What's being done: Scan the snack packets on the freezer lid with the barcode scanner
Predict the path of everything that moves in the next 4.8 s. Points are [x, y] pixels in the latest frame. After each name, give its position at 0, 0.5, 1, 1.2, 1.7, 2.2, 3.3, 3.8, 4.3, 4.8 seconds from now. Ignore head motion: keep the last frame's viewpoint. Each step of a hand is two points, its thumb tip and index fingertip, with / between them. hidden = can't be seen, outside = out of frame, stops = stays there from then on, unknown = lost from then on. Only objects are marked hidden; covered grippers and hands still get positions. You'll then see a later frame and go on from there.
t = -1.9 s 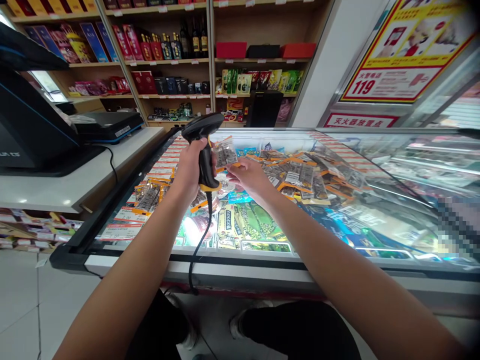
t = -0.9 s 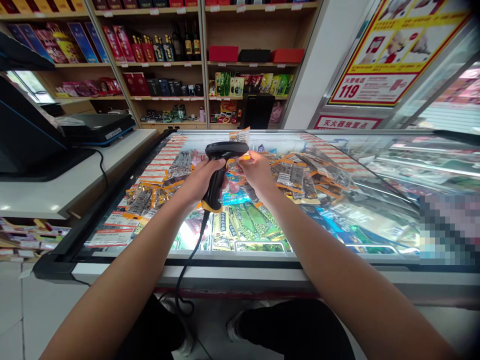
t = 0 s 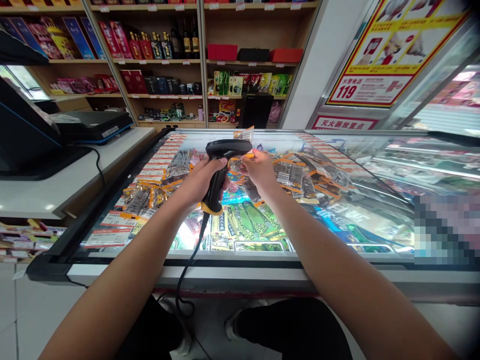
black barcode scanner: [221, 166] [218, 165] [201, 153] [178, 144] [180, 144] [212, 160] [185, 146] [172, 143] [187, 147] [230, 178]
orange-edged clear snack packet: [243, 139] [246, 140] [251, 159] hidden hidden hidden hidden hidden hidden hidden
orange-edged clear snack packet: hidden hidden hidden hidden hidden hidden hidden hidden [226, 168] [259, 150]
left hand: [230, 160]/[225, 174] [227, 158]/[225, 172] [208, 140]/[209, 155] [179, 128]/[185, 143] [182, 127]/[188, 144] [220, 155]/[217, 166] [190, 131]/[192, 146] [169, 125]/[176, 141] [193, 132]/[193, 147] [238, 189]/[228, 193]
right hand: [242, 156]/[243, 157] [243, 155]/[243, 157] [252, 157]/[252, 158] [254, 164]/[264, 151] [185, 204]/[188, 189] [244, 148]/[243, 149] [261, 153]/[264, 142] [201, 190]/[194, 176] [225, 158]/[226, 160] [263, 141]/[264, 146]

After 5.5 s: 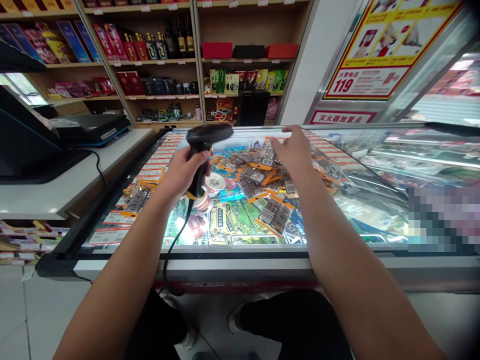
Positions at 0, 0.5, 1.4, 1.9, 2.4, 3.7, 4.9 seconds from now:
black barcode scanner: [202, 155] [188, 147] [125, 196] [168, 202] [172, 189] [193, 178] [169, 159]
orange-edged clear snack packet: hidden hidden hidden hidden [206, 183] hidden [255, 164]
orange-edged clear snack packet: hidden hidden hidden hidden [221, 208] [222, 205] [224, 184]
orange-edged clear snack packet: hidden hidden hidden [191, 224] [214, 230] stops
left hand: [210, 153]/[208, 159] [198, 141]/[194, 149] [125, 185]/[134, 192] [168, 194]/[172, 200] [176, 181]/[180, 185] [195, 172]/[196, 188] [165, 148]/[179, 161]
right hand: [269, 139]/[280, 132] [229, 150]/[231, 145] [154, 197]/[164, 173] [180, 213]/[180, 189] [204, 193]/[200, 176] unknown

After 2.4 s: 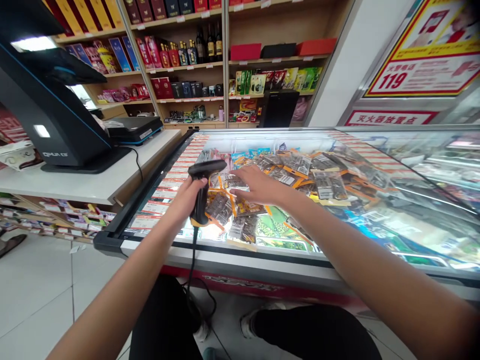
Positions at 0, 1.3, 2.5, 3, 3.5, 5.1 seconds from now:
black barcode scanner: [203, 185] [226, 176] [204, 157] [218, 175] [215, 171] [211, 166]
orange-edged clear snack packet: [234, 182] hidden [287, 165] hidden hidden hidden
orange-edged clear snack packet: [251, 207] [252, 205] [255, 183] [270, 155] hidden hidden
orange-edged clear snack packet: [244, 230] [244, 230] [244, 230] [244, 230] [244, 230] [260, 201]
left hand: [207, 178]/[209, 182] [230, 171]/[227, 186] [203, 147]/[212, 160] [219, 168]/[225, 176] [216, 162]/[223, 173] [212, 153]/[220, 170]

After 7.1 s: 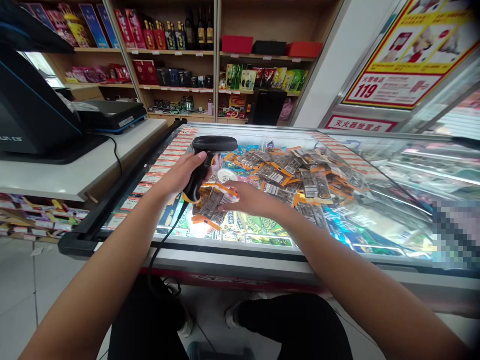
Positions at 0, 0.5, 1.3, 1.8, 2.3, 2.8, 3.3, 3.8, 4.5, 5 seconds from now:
black barcode scanner: [205, 161] [215, 177] [210, 167] [186, 143] [197, 153] [211, 168] [208, 164] [198, 154] [199, 155] [214, 168]
orange-edged clear snack packet: [239, 183] [261, 163] [275, 180] [277, 198] hidden hidden hidden hidden hidden hidden
orange-edged clear snack packet: hidden [206, 199] [206, 199] [204, 199] [242, 167] [246, 172] [250, 176] hidden hidden hidden
orange-edged clear snack packet: hidden [203, 210] [203, 210] [203, 210] [203, 210] [203, 210] [203, 210] [203, 210] [244, 167] [251, 170]
left hand: [208, 152]/[208, 173] [219, 179]/[209, 188] [214, 169]/[209, 180] [183, 131]/[193, 150] [199, 149]/[201, 164] [216, 167]/[210, 179] [214, 162]/[211, 174] [201, 143]/[203, 159] [201, 148]/[205, 165] [218, 168]/[213, 182]

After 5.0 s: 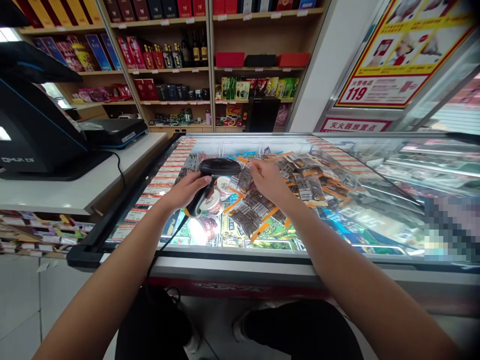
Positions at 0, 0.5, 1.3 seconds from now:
black barcode scanner: [210, 178] [218, 168] [315, 193]
left hand: [214, 178]/[210, 191] [217, 176]/[221, 164] [231, 195]/[234, 192]
right hand: [249, 162]/[253, 175] [221, 178]/[218, 176] [315, 187]/[306, 194]

